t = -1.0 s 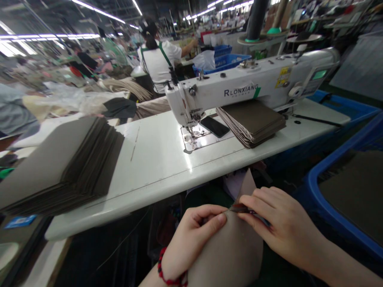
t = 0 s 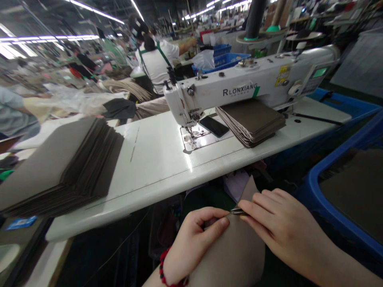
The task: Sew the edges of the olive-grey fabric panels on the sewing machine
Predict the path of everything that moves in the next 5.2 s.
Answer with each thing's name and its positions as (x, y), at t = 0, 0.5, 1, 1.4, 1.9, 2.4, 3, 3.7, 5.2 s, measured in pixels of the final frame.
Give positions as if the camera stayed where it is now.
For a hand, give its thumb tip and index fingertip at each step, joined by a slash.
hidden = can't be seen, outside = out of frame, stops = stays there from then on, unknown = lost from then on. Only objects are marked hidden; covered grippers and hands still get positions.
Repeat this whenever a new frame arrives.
olive-grey fabric panel: (232, 252) (231, 253) (238, 242) (234, 216) (235, 218) (239, 223) (237, 237) (234, 213) (243, 207)
pink thread snips: (242, 212) (248, 214) (253, 216) (263, 222) (262, 222) (263, 220) (257, 213) (254, 210) (272, 259)
left hand: (228, 221)/(233, 214) (232, 222)/(234, 229) (224, 230)/(231, 219) (225, 235)/(231, 224) (228, 235)/(234, 227) (230, 238)/(235, 233) (224, 225)/(228, 220) (226, 227)/(231, 222) (219, 233)/(224, 250)
right hand: (248, 215)/(241, 209) (248, 217)/(241, 218) (250, 221)/(245, 216) (242, 226)/(240, 231) (244, 230)/(247, 234) (249, 238)/(251, 237) (236, 219)/(238, 224) (237, 222)/(242, 223) (253, 234)/(243, 227)

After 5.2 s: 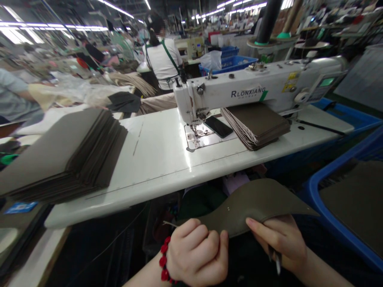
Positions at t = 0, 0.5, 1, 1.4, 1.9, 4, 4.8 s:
olive-grey fabric panel: (245, 207) (226, 239) (229, 240) (222, 217) (227, 238) hidden hidden
pink thread snips: (275, 257) (258, 216) (253, 204) (248, 200) (248, 206) (183, 153) (183, 153)
red lighter: hidden hidden hidden hidden hidden (104, 232) (92, 240)
left hand: (221, 231)/(225, 247) (218, 214)/(226, 209) (219, 205)/(220, 202) (220, 209)/(227, 198) (222, 209)/(228, 206) outside unknown
right hand: (254, 234)/(244, 227) (246, 215)/(237, 208) (236, 203)/(236, 204) (230, 202)/(229, 207) (233, 212)/(236, 215) (109, 267)/(110, 269) (91, 250)/(96, 239)

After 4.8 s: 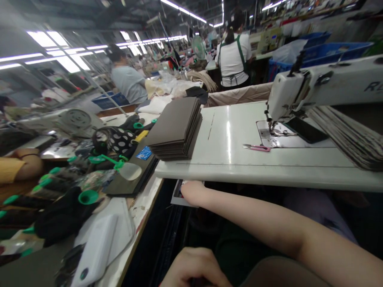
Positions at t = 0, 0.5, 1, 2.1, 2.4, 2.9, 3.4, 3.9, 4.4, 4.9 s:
olive-grey fabric panel: hidden (275, 275) (252, 256) (308, 255) (310, 259) (311, 261) (323, 272) (324, 273) stops
red lighter: (187, 192) (183, 193) (333, 197) (313, 238) (312, 238) (313, 238) (330, 220) (334, 223) (330, 221) (331, 223)
right hand: (181, 199)/(182, 192) (186, 196)/(190, 195) (337, 198)/(317, 196) (308, 219)/(316, 251) (307, 218)/(315, 251) (314, 217)/(315, 253) (313, 226)/(319, 231) (318, 231)/(325, 234) (315, 234)/(322, 233) (317, 238)/(326, 238)

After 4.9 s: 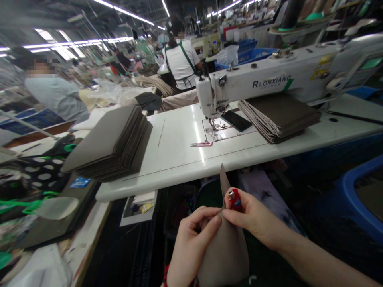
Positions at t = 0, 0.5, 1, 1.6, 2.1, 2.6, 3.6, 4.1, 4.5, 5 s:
olive-grey fabric panel: (227, 243) (228, 245) (227, 247) (227, 248) (229, 243) (227, 240) (227, 241) (227, 241) (230, 234) (232, 243)
red lighter: (234, 198) (234, 199) (233, 199) (232, 200) (236, 220) (232, 214) (230, 212) (230, 212) (244, 191) (236, 199)
right hand: (223, 213)/(231, 211) (226, 215)/(232, 213) (224, 215)/(230, 213) (224, 218)/(230, 215) (235, 201)/(234, 234) (229, 197)/(233, 225) (227, 197)/(230, 222) (226, 198)/(230, 224) (237, 194)/(237, 207) (223, 211)/(221, 206)

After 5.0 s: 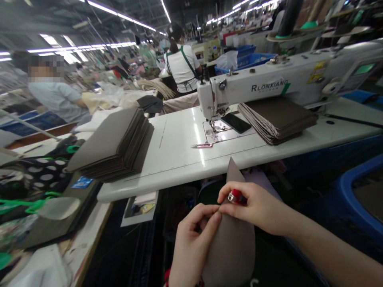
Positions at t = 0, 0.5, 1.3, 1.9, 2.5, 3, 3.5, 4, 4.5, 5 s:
olive-grey fabric panel: (232, 239) (230, 246) (227, 245) (228, 247) (225, 245) (231, 215) (230, 229) (232, 221) (227, 211) (166, 173)
red lighter: (236, 197) (241, 202) (244, 202) (244, 203) (252, 199) (263, 229) (255, 208) (254, 192) (254, 175) (200, 166)
left hand: (220, 216)/(221, 210) (219, 222)/(223, 215) (223, 217)/(225, 212) (224, 222)/(227, 218) (219, 220)/(223, 218) (217, 227)/(224, 220) (224, 214)/(229, 215) (213, 219)/(211, 217) (188, 202)/(193, 193) unknown
right hand: (224, 208)/(221, 204) (232, 211)/(226, 210) (235, 210)/(234, 212) (233, 213)/(236, 214) (243, 211)/(241, 210) (251, 220)/(247, 217) (249, 210)/(244, 207) (249, 195)/(249, 198) (244, 178)/(251, 186) (201, 171)/(200, 169)

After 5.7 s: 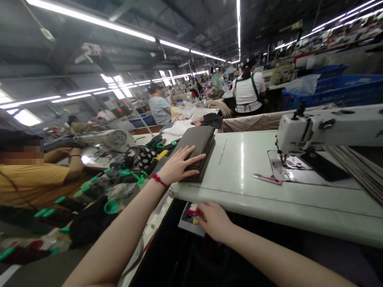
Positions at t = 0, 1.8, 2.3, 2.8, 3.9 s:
olive-grey fabric panel: (194, 147) (186, 146) stops
pink thread snips: (268, 179) outside (306, 197) (292, 182) (294, 185)
olive-grey fabric panel: (370, 163) outside (275, 204) (275, 196) (279, 186)
left hand: (198, 171)/(202, 157) (324, 179)/(328, 183) (259, 189)/(256, 172) (270, 192)/(274, 174) (279, 183)/(281, 167)
right hand: (199, 217)/(199, 215) outside (317, 197)/(301, 184) (297, 176)/(286, 166) (295, 174)/(285, 166)

